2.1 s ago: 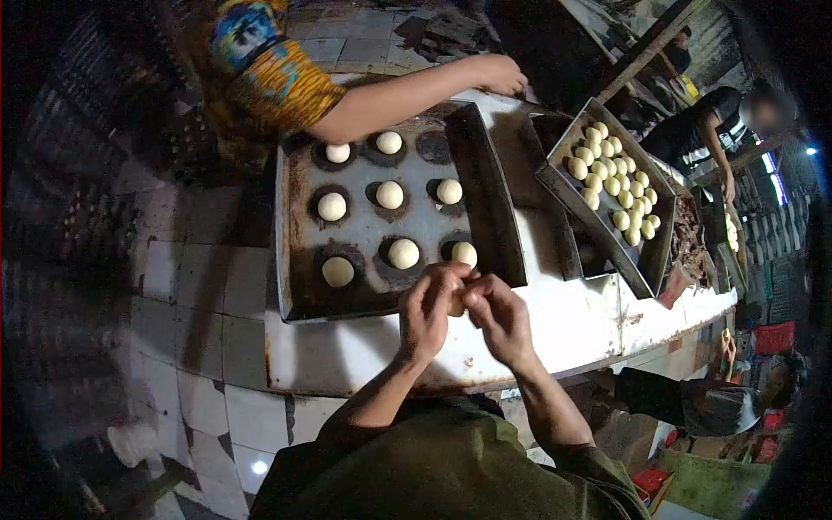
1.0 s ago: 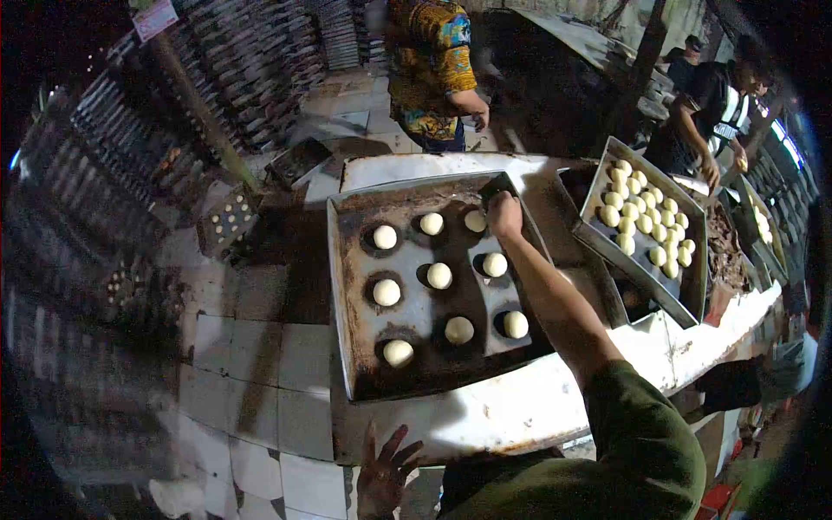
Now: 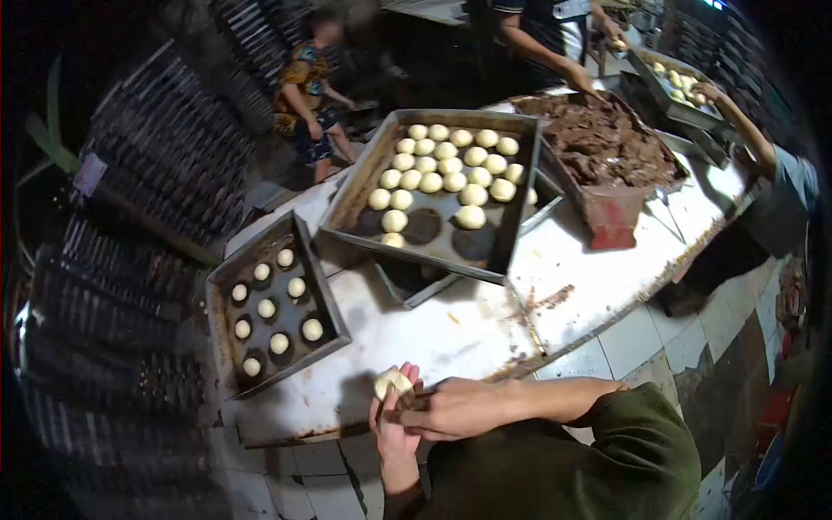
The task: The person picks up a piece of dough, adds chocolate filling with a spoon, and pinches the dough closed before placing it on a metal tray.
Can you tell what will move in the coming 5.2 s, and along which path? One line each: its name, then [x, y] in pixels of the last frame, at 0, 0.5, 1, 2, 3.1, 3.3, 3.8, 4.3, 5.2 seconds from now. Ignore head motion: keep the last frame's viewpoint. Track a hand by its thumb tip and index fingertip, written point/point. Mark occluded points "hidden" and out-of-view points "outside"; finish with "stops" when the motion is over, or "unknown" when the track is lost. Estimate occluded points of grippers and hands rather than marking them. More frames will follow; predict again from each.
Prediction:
pale dough ball: [391, 385] [540, 436] [628, 292] [639, 194] outside outside [328, 484] [284, 449] [255, 371]
metal spoon: [671, 212] [671, 212] [647, 228] [654, 205] hidden hidden hidden hidden hidden
left hand: [387, 382]/[399, 361] [534, 450]/[542, 423] [641, 300]/[630, 283] [634, 200]/[632, 182] outside outside [312, 494]/[308, 482] [265, 449]/[262, 435] [205, 432]/[224, 412]
right hand: [419, 425]/[409, 412] [663, 242]/[674, 230] [660, 233]/[657, 231] [665, 216]/[659, 199] outside outside [320, 490]/[319, 480] [266, 442]/[267, 434] [250, 373]/[236, 362]

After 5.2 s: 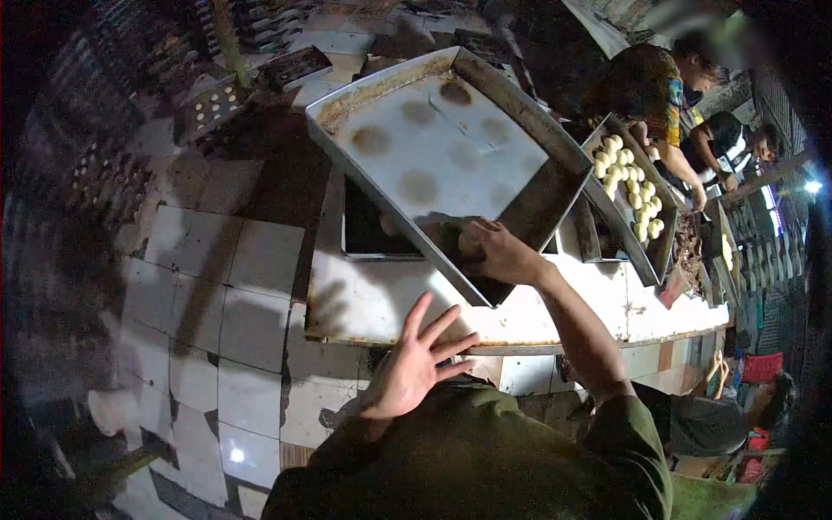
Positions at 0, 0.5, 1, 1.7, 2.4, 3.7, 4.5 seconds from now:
pale dough ball: hidden hidden [654, 245] [648, 385] [701, 329] [676, 361] [601, 430]
metal spoon: hidden hidden [726, 295] [702, 307] [716, 294] [720, 326] hidden
left hand: [401, 323]/[430, 290] [487, 390]/[503, 342] [627, 325]/[612, 305] [650, 390]/[647, 369] [702, 332]/[699, 322] [677, 361]/[673, 343] [595, 434]/[587, 420]
right hand: [476, 244]/[467, 219] [599, 211]/[599, 207] [654, 253]/[656, 248] [692, 307]/[700, 309] [706, 296]/[706, 289] [683, 344]/[674, 350] [609, 430]/[615, 427]

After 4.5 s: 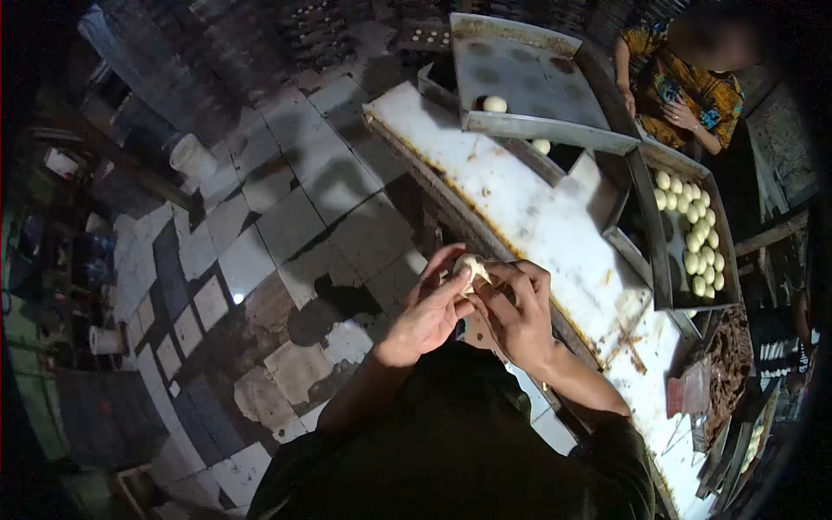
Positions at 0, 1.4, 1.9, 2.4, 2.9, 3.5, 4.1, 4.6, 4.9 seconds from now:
pale dough ball: [469, 272] [392, 115] [456, 103] [491, 88] [488, 77] stops
left hand: [459, 265]/[465, 243] [390, 108]/[403, 98] [458, 98]/[468, 83] [491, 73]/[505, 74] [441, 43]/[455, 50] [414, 27]/[448, 43] [426, 87]/[460, 96] [565, 146]/[575, 161] [582, 295]/[593, 290]
right hand: [480, 296]/[485, 273] [387, 125]/[396, 122] [457, 121]/[465, 113] [488, 101]/[499, 89] [450, 45]/[455, 34] [480, 64]/[487, 56] [650, 142]/[649, 138] [583, 180]/[587, 175] [633, 279]/[632, 276]

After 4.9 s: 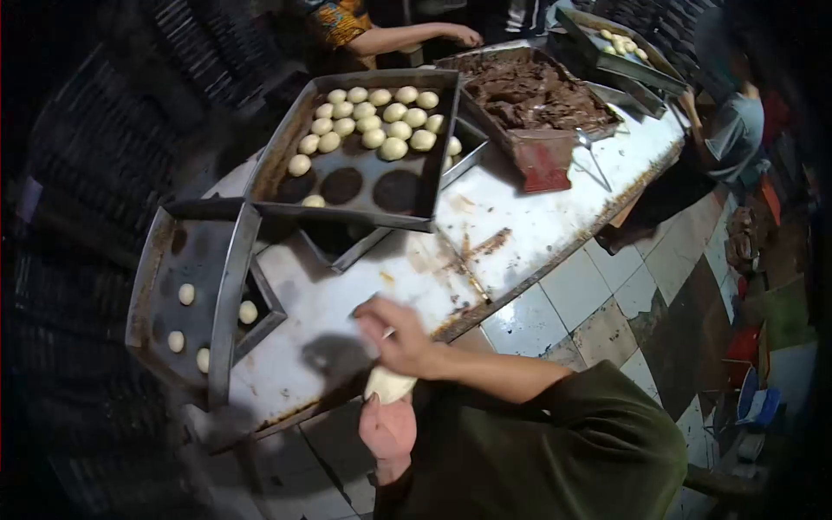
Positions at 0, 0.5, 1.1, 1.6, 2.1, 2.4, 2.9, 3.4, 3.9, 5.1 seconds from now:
pale dough ball: [389, 382] [506, 338] [581, 182] [542, 123] [535, 189] [526, 315] [426, 503] [320, 487] [255, 493] outside
metal spoon: [591, 157] [598, 146] [606, 107] [552, 136] [584, 157] [585, 175] [585, 175] hidden hidden hidden
left hand: [375, 393]/[377, 362] [510, 338]/[503, 312] [578, 188]/[577, 176] [529, 124]/[536, 115] [528, 187]/[505, 166] [520, 332]/[491, 276] [424, 507]/[401, 483] [330, 486]/[305, 470] [234, 489]/[235, 470] outside/[311, 504]
right hand: [367, 324]/[365, 319] [594, 154]/[597, 149] [608, 109]/[611, 114] [570, 135]/[564, 114] [590, 165]/[591, 142] [545, 226]/[538, 227] [407, 504]/[405, 496] [331, 485]/[313, 475] [285, 501]/[277, 498] outside/[294, 514]

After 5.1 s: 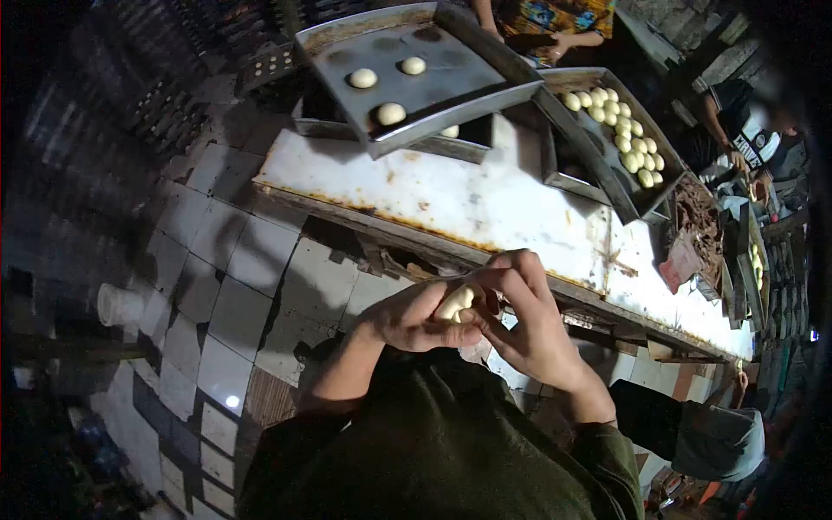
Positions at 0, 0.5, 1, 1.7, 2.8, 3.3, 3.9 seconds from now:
pale dough ball: [455, 305] [489, 291] [432, 270] [441, 230] [374, 164] [396, 79] [336, 85]
left hand: [472, 330]/[487, 298] [562, 283]/[557, 266] [415, 235]/[415, 192] [395, 173]/[413, 154] [312, 52]/[323, 55] [267, 47]/[302, 44] [271, 92]/[309, 78]
right hand: [472, 311]/[488, 290] [556, 308]/[578, 291] [422, 262]/[441, 230] [411, 169]/[424, 169] [317, 60]/[317, 42] [314, 34]/[325, 20] [322, 55]/[323, 35]

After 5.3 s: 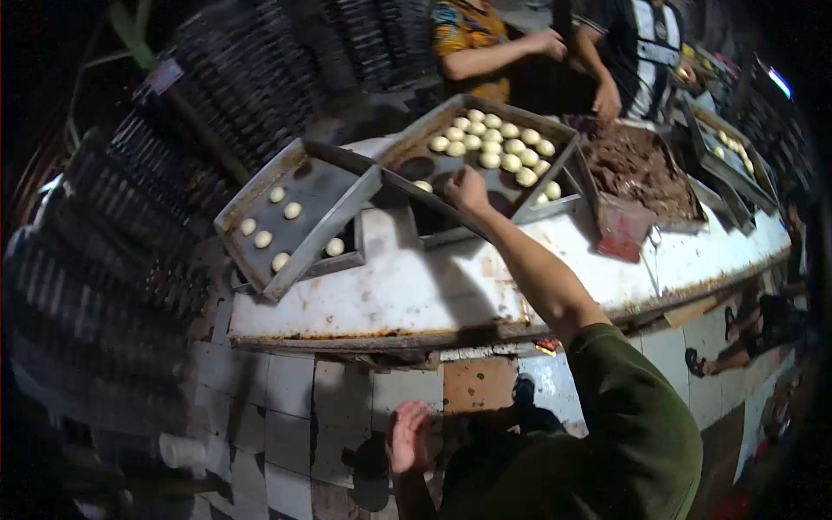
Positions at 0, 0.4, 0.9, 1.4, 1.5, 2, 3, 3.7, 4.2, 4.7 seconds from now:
pale dough ball: [452, 187] [590, 331] [650, 291] [668, 237] [658, 219] [648, 202] [392, 423] [322, 326] [298, 273] [248, 256]
metal spoon: [655, 257] [655, 257] [676, 247] [684, 182] [677, 193] [681, 212] [611, 362] hidden hidden hidden
left hand: [397, 412]/[410, 397] [581, 338]/[582, 326] [654, 292]/[646, 276] [664, 232]/[662, 228] [652, 212]/[652, 210] [649, 215]/[632, 185] [378, 418]/[367, 404] [320, 321]/[315, 309] [283, 267]/[291, 258] [233, 265]/[258, 250]
right hand: [449, 186]/[451, 176] [614, 334]/[615, 329] [677, 257]/[680, 246] [684, 189]/[686, 189] [677, 194]/[677, 193] [677, 241]/[677, 214] [413, 435]/[406, 425] [321, 316]/[322, 307] [304, 277]/[304, 272] [249, 268]/[249, 250]

